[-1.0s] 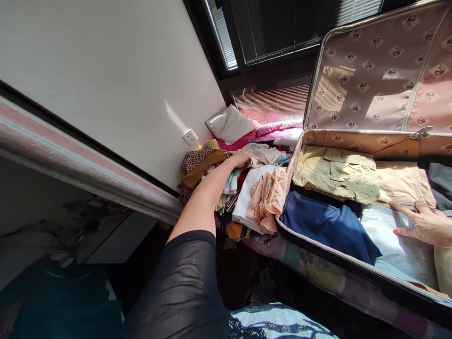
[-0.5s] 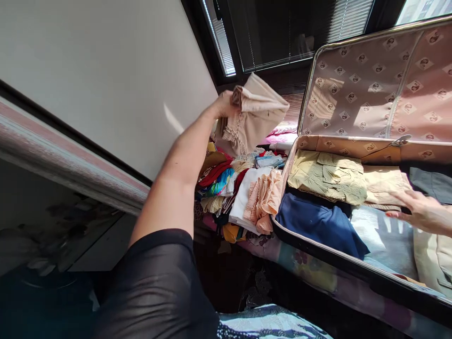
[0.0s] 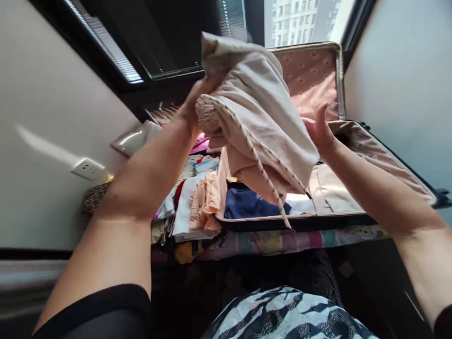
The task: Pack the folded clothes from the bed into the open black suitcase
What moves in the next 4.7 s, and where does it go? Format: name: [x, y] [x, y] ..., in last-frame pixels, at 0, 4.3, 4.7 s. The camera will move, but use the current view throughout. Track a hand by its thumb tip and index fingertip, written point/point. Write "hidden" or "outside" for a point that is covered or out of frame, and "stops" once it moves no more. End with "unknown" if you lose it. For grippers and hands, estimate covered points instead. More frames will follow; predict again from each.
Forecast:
beige drawstring shorts: [258, 122] [354, 156] [340, 195]
right hand: [302, 105]/[281, 118] [360, 211]/[355, 198] [401, 246]/[385, 230]

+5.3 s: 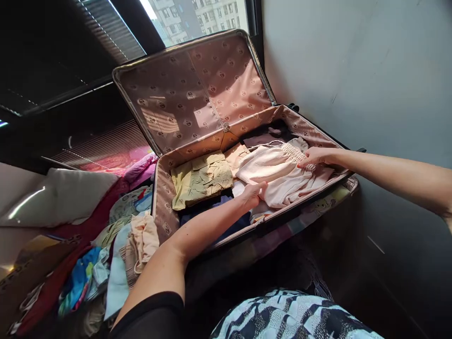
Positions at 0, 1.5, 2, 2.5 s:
beige drawstring shorts: [279, 172] [277, 180] [268, 183] [267, 180]
left hand: [273, 180]/[264, 180] [276, 166]/[274, 160] [248, 180]/[246, 174] [243, 188]/[234, 180]

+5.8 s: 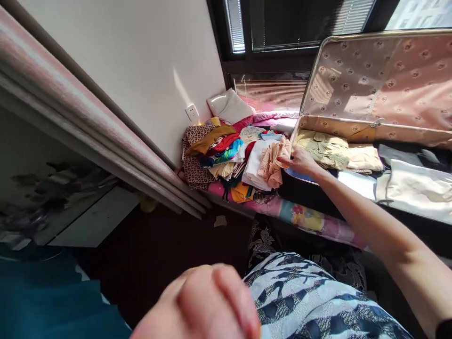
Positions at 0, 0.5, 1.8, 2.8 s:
peach folded shorts: [274, 163] [272, 165] [314, 145] [303, 182]
right hand: [274, 158]/[281, 149] [276, 155]/[280, 143] [314, 138]/[311, 137] [304, 181]/[294, 166]

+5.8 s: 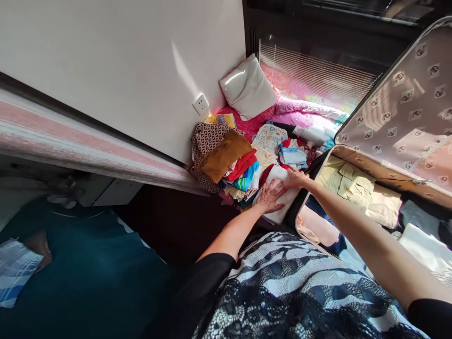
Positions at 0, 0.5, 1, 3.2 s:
white folded garment: [280, 193] [277, 194] [276, 195] [273, 201]
left hand: [281, 206]/[285, 190] [270, 211]/[266, 196] [271, 209]/[263, 194] [256, 213]/[262, 194]
right hand: [282, 187]/[286, 174] [285, 192]/[283, 190] [288, 191]/[285, 180] [290, 198]/[288, 191]

